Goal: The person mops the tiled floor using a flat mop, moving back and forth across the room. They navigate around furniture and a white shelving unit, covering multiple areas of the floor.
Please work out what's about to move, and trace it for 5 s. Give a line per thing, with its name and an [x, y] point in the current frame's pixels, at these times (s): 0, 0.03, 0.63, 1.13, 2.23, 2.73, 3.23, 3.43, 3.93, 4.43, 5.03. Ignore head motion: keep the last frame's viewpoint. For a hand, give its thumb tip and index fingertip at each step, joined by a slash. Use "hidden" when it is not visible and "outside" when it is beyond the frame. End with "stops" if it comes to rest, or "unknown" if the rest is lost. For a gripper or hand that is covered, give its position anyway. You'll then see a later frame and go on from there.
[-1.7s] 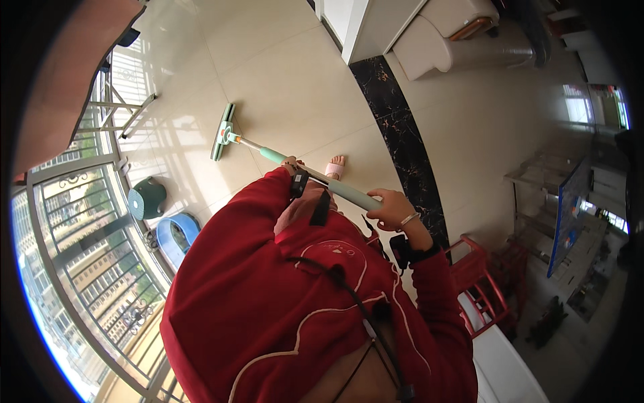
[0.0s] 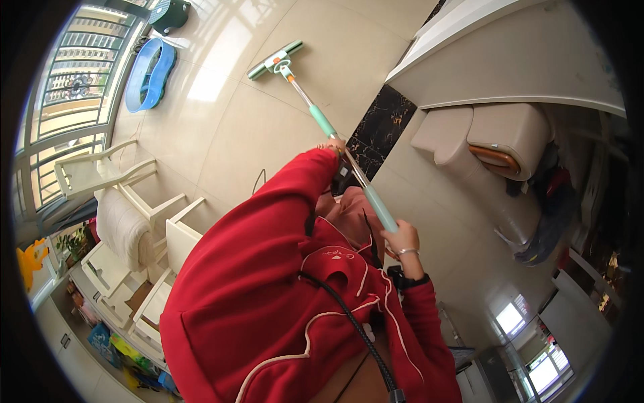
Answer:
mint green flat mop: [322, 121] [317, 117] [400, 222] [406, 218] [399, 229] [316, 205] [235, 200] [280, 208] [327, 193] [199, 171] [200, 163]
left hand: [347, 147]/[343, 149] [343, 144]/[337, 142] [421, 246]/[415, 246] [427, 227]/[424, 233] [443, 237]/[442, 239] [363, 208]/[366, 212] [309, 204]/[307, 205] [343, 208]/[343, 210] [369, 198]/[370, 201] [234, 167]/[240, 169] [251, 160]/[259, 168]
right hand: [389, 241]/[395, 237] [383, 233]/[388, 227] [457, 324]/[460, 311] [488, 310]/[485, 302] [488, 295]/[491, 290] [421, 266]/[423, 263] [331, 240]/[333, 237] [396, 275]/[398, 268] [434, 262]/[437, 258] [279, 220]/[283, 214] [279, 217]/[281, 211]

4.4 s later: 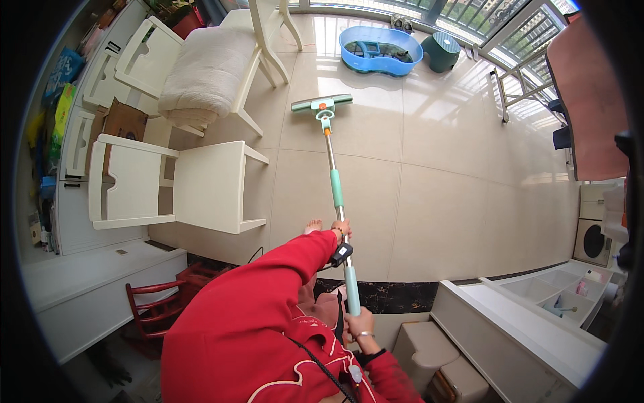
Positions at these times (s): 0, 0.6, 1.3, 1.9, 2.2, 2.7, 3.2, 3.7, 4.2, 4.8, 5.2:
mint green flat mop: [336, 187] [355, 195] [362, 319] [394, 149] [399, 137] [390, 252] [370, 369] [369, 312] [365, 337] outside [343, 390]
left hand: [348, 220]/[349, 227] [371, 245]/[363, 252] [361, 276]/[359, 279] [397, 183]/[396, 190] [403, 183]/[399, 191] [386, 278]/[376, 273] [364, 391]/[360, 388] [362, 327]/[356, 323] [361, 348]/[353, 350] outside [336, 393]/[331, 393]
right hand: [349, 315]/[353, 312] [363, 322]/[367, 319] outside [401, 263]/[404, 262] [405, 241]/[407, 240] [378, 374]/[384, 367] outside [347, 400]/[351, 395] outside outside outside

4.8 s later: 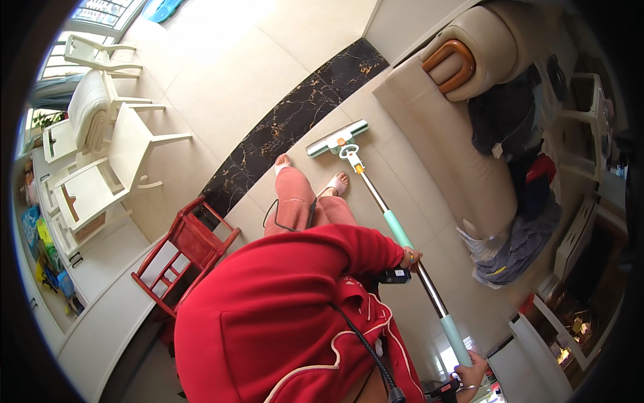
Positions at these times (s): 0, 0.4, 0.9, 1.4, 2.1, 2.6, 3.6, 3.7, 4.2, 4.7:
mint green flat mop: [397, 230] [359, 191] [319, 119] [392, 266] [355, 189] [347, 170] [353, 129] [342, 100] [360, 117] [366, 196]
left hand: [417, 252]/[413, 256] [374, 213]/[370, 219] [338, 151]/[338, 155] [404, 282]/[397, 287] [376, 206]/[374, 210] [382, 202]/[380, 202] [364, 154]/[363, 159] [357, 135]/[355, 141] [371, 142]/[367, 149] [363, 215]/[360, 214]
right hand: [456, 366]/[458, 353] [406, 326]/[410, 313] [359, 246]/[364, 234] [418, 375]/[421, 366] [411, 295]/[413, 283] [409, 274]/[410, 269] [396, 251]/[398, 243] [383, 218]/[386, 211] [381, 253]/[385, 248] [380, 328]/[383, 319]

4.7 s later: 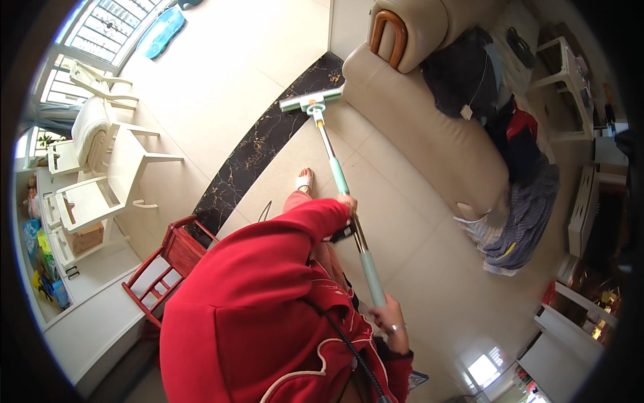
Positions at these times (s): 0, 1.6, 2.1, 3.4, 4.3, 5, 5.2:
mint green flat mop: [339, 176] [410, 238] [421, 237] [423, 262] [410, 272] [464, 273] [432, 278]
left hand: [346, 207]/[344, 208] [430, 255]/[428, 262] [450, 246]/[448, 253] [469, 257]/[469, 260] [432, 261]/[427, 263] [482, 268]/[484, 266] [450, 269]/[453, 270]
right hand: [372, 312]/[375, 301] [485, 330]/[484, 316] [507, 311]/[502, 299] [523, 285]/[516, 278] [505, 294]/[497, 283] [542, 294]/[538, 288] [515, 300]/[510, 294]

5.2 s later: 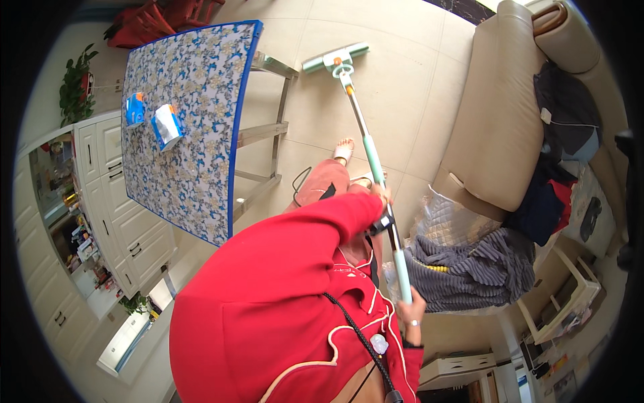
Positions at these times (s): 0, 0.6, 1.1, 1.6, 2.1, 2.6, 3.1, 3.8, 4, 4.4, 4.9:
mint green flat mop: [373, 159] [360, 111] [412, 240] [408, 115] [410, 135] [404, 209] [445, 87] [373, 245] [371, 238] [435, 135] [437, 142]
left hand: [387, 190]/[388, 196] [384, 150]/[374, 147] [419, 270]/[418, 270] [414, 151]/[413, 160] [408, 167]/[405, 171] [400, 244]/[396, 247] [435, 132]/[427, 138] [357, 268]/[355, 269] [356, 263]/[350, 260] [415, 165]/[406, 166] [407, 185]/[400, 184]
right hand: [403, 300]/[406, 287] [404, 258]/[409, 241] [416, 364]/[421, 357] [422, 256]/[429, 246] [404, 288]/[413, 279] [378, 350]/[384, 343] [422, 209]/[427, 206] [319, 355]/[325, 349] [319, 347]/[324, 342] [385, 254]/[387, 252] [379, 254]/[382, 252]

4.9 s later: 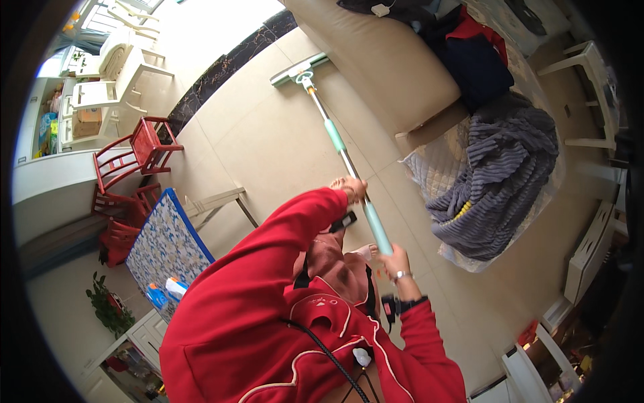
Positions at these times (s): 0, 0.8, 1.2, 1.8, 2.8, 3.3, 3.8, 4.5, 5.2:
mint green flat mop: [335, 135] [383, 260] [343, 149] [336, 144] [360, 244] [340, 210] [444, 305] [346, 242] [382, 278]
left hand: [360, 185]/[357, 189] [392, 279]/[390, 282] [355, 171]/[356, 177] [350, 164]/[346, 171] [373, 256]/[373, 259] [360, 228]/[355, 227] [458, 318]/[454, 320] [376, 249]/[367, 251] [421, 276]/[413, 278]
right hand: [379, 257]/[382, 252] [397, 376]/[401, 372] [386, 276]/[389, 270] [377, 272]/[381, 268] [390, 363]/[392, 357] [395, 326]/[396, 310] [482, 389]/[485, 381] [420, 316]/[421, 312] [467, 341]/[469, 329]

